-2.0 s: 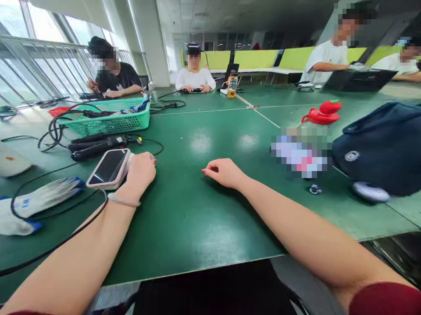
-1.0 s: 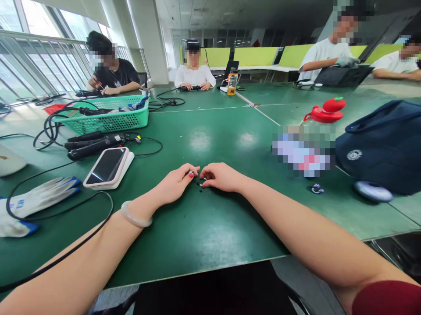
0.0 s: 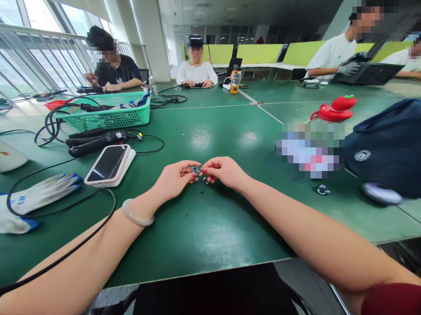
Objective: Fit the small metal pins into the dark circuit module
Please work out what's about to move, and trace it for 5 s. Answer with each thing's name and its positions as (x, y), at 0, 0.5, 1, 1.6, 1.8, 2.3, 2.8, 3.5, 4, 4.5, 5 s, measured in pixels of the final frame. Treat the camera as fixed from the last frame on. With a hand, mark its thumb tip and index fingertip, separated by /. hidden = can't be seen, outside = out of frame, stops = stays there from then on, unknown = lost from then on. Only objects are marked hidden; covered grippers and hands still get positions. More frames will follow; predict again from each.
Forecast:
small dark circuit module: (195, 171) (198, 173) (198, 175) (195, 172) (194, 173) (195, 174) (196, 176) stops
left hand: (197, 174)/(200, 166) (201, 178)/(205, 168) (199, 179)/(205, 165) (198, 175)/(202, 170) (198, 177)/(200, 170) (196, 177)/(198, 170) (199, 182)/(196, 175) (199, 184)/(195, 178) (199, 184)/(195, 178) (203, 186)/(196, 179) (200, 184)/(196, 178)
right hand: (203, 170)/(202, 172) (202, 172)/(203, 174) (201, 173)/(200, 177) (211, 184)/(210, 181) (209, 180)/(210, 182) (211, 184)/(213, 182) (212, 181)/(212, 181) (212, 178)/(214, 178) (213, 176)/(214, 178) (204, 174)/(202, 178) (206, 175)/(205, 177)

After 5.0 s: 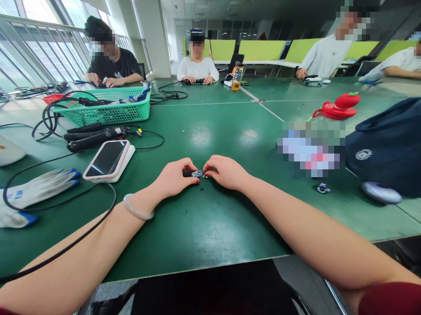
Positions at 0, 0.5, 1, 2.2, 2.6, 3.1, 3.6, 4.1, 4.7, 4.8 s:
small silver metal pin: hidden hidden hidden hidden (208, 176) (208, 178) (207, 176) (200, 173) hidden hidden
left hand: (199, 180)/(196, 174) (199, 181)/(196, 175) (202, 183)/(197, 176) (201, 176)/(192, 170) (199, 172)/(194, 165) (201, 177)/(197, 170) (201, 179)/(197, 172) (201, 181)/(197, 174) (199, 173)/(199, 166) (200, 172)/(200, 164)
right hand: (206, 171)/(205, 174) (207, 173)/(208, 176) (201, 173)/(199, 175) (202, 169)/(204, 171) (203, 165)/(200, 166) (211, 175)/(212, 178) (211, 174)/(211, 175) (202, 172)/(202, 175) (200, 172)/(202, 170) (200, 173)/(203, 171)

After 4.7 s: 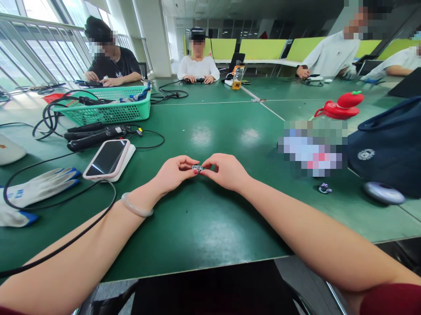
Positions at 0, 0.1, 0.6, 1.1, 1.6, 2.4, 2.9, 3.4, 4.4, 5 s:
small dark circuit module: (197, 168) (197, 168) (197, 168) (171, 157) (154, 155) (152, 152) (176, 159) (194, 168) (190, 165) (190, 167)
left hand: (200, 173)/(199, 165) (200, 172)/(200, 164) (200, 169)/(202, 162) (172, 159)/(177, 152) (155, 157)/(156, 154) (156, 153)/(155, 149) (178, 161)/(181, 161) (198, 170)/(199, 172) (189, 164)/(196, 161) (189, 167)/(197, 162)
right hand: (201, 172)/(202, 170) (200, 172)/(203, 170) (199, 173)/(202, 171) (204, 164)/(207, 162) (212, 160)/(212, 161) (212, 163)/(211, 163) (209, 170)/(206, 168) (207, 176)/(205, 172) (208, 174)/(203, 169) (209, 169)/(206, 174)

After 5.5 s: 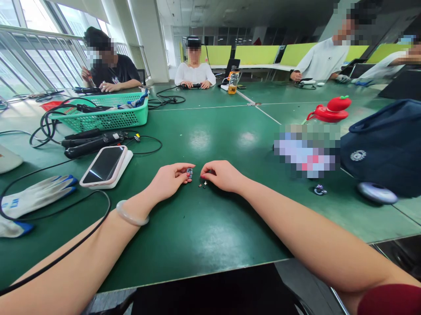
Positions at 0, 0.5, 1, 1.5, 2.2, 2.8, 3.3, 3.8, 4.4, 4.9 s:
left hand: (189, 174)/(194, 167) (194, 177)/(195, 170) (194, 175)/(198, 166) (193, 176)/(199, 167) (195, 178)/(200, 163) (193, 179)/(199, 169) (195, 181)/(195, 174) (197, 186)/(192, 177) stops
right hand: (203, 176)/(203, 179) (203, 169)/(199, 168) (202, 172)/(199, 172) (201, 176)/(200, 168) (201, 175)/(199, 166) (203, 178)/(200, 175) (206, 180)/(207, 181) (201, 177)/(201, 179) (200, 175)/(197, 178) (208, 185)/(206, 188)

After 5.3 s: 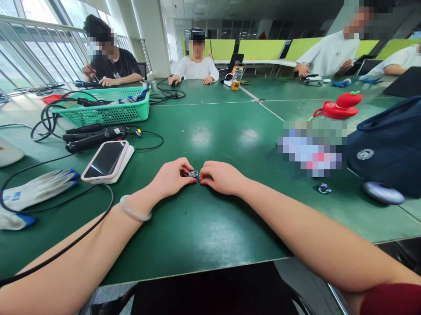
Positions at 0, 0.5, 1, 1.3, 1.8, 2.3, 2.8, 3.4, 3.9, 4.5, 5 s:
small silver metal pin: hidden hidden hidden hidden hidden hidden hidden (207, 179) (204, 176) (203, 175) (206, 169)
right hand: (202, 181)/(202, 182) (199, 173)/(199, 176) (201, 171)/(200, 173) (208, 178)/(206, 177) (207, 172)/(206, 174) (204, 172)/(205, 173) (198, 172)/(203, 168) (200, 165)/(198, 166) (204, 179)/(209, 177) (206, 172)/(207, 176) (208, 167)/(207, 170)

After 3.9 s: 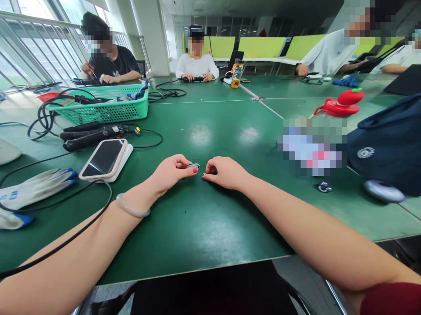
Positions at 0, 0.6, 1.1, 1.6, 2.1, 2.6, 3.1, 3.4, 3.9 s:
small silver metal pin: (204, 175) (203, 173) (205, 168) (209, 164) (210, 164) (203, 166) (198, 170) hidden hidden
left hand: (199, 171)/(190, 167) (200, 176)/(195, 169) (200, 176)/(196, 169) (200, 177)/(196, 171) (200, 178)/(196, 171) (200, 178)/(194, 171) (200, 181)/(192, 172) (201, 178)/(192, 170) (199, 168)/(201, 164)
right hand: (204, 177)/(209, 175) (205, 171)/(207, 175) (207, 166)/(207, 168) (212, 163)/(210, 166) (213, 160)/(213, 164) (211, 162)/(209, 166) (201, 170)/(200, 173) (202, 167)/(198, 168) (195, 172)/(201, 171)

